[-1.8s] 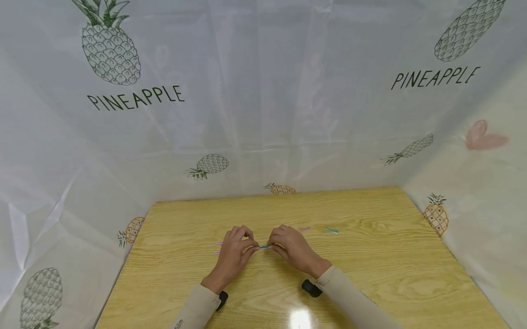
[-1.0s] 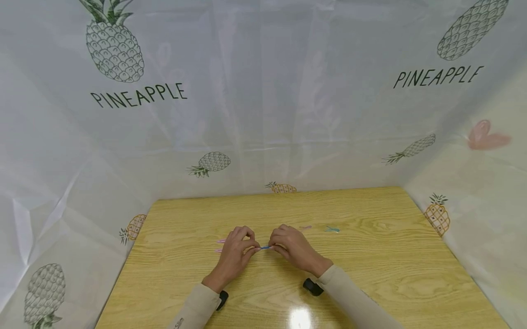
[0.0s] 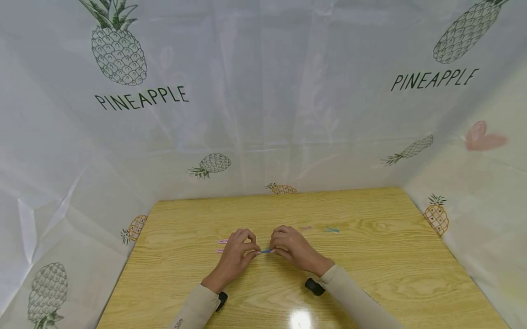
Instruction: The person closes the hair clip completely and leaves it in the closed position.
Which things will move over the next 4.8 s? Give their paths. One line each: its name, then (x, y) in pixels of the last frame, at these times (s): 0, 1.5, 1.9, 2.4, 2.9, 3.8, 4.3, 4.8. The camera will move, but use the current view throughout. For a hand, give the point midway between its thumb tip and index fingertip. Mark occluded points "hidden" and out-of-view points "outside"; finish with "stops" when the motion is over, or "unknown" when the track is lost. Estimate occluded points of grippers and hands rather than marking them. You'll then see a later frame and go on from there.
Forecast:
blue snap hair clip: (266, 251) (264, 251) (260, 249) (257, 248) (253, 245) (246, 245) (244, 245) (242, 244)
left hand: (261, 259) (260, 256) (257, 256) (254, 254) (249, 251) (244, 250) (240, 250) (237, 249)
right hand: (271, 258) (270, 255) (266, 254) (261, 253) (256, 250) (250, 249) (247, 248) (245, 247)

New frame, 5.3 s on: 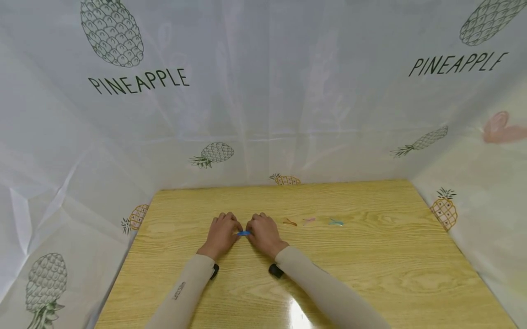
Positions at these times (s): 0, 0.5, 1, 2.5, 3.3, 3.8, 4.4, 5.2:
orange snap hair clip: (290, 222) (290, 222) (290, 222) (290, 222) (290, 222) (290, 224) (287, 226) (277, 235)
left hand: (241, 238) (241, 237) (244, 235) (278, 227) (285, 228) (287, 230) (285, 232) (275, 239)
right hand: (247, 237) (246, 236) (251, 233) (294, 224) (297, 228) (296, 229) (294, 232) (284, 241)

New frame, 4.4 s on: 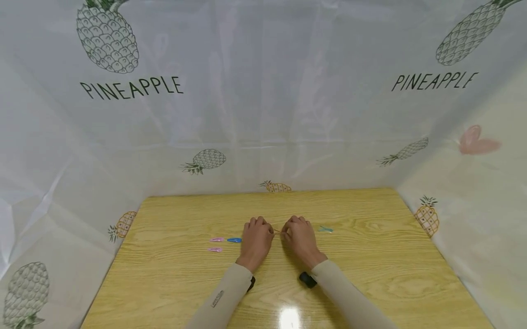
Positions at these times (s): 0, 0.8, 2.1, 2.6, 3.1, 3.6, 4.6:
orange snap hair clip: (278, 232) (267, 241) (261, 251) (261, 253) (261, 254) (259, 256) (241, 252)
left hand: (275, 238) (265, 245) (257, 257) (257, 259) (257, 261) (255, 263) (237, 258)
right hand: (285, 238) (274, 247) (268, 257) (267, 259) (265, 259) (263, 261) (243, 256)

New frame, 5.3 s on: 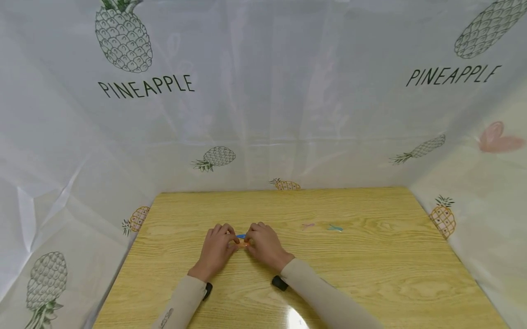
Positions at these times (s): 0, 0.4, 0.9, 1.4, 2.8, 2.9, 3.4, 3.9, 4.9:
left hand: (239, 250) (238, 250) (239, 250) (239, 250) (275, 245) (278, 246) (286, 244) (292, 241) (305, 237)
right hand: (245, 248) (244, 248) (244, 248) (244, 248) (290, 236) (294, 235) (310, 232) (319, 230) (315, 230)

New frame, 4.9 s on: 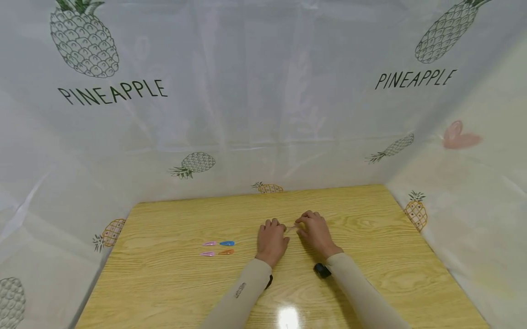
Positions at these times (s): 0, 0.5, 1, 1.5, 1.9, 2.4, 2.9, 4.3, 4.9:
pink snap hair clip: (291, 228) (292, 230) (287, 233) (276, 239) (267, 242) (262, 245) (260, 252) (259, 261) (260, 262)
left hand: (289, 239) (293, 238) (286, 238) (274, 242) (266, 246) (259, 251) (255, 259) (255, 269) (255, 269)
right hand: (298, 230) (298, 234) (293, 237) (283, 243) (275, 247) (268, 250) (265, 256) (265, 267) (265, 268)

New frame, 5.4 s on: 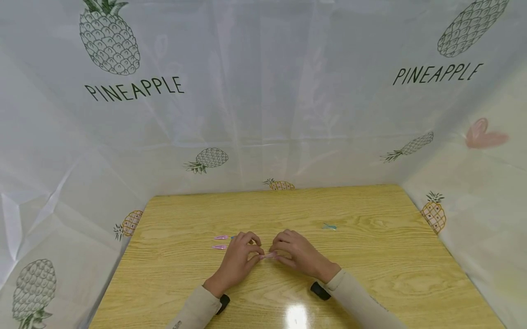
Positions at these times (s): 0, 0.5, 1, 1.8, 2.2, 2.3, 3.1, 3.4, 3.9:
pink snap hair clip: (268, 256) (267, 256) (266, 252) (262, 243) (259, 240) (258, 240) stops
left hand: (265, 263) (265, 262) (263, 259) (259, 250) (256, 246) stops
right hand: (273, 262) (272, 260) (271, 257) (266, 248) (263, 245) (262, 244) (259, 241) stops

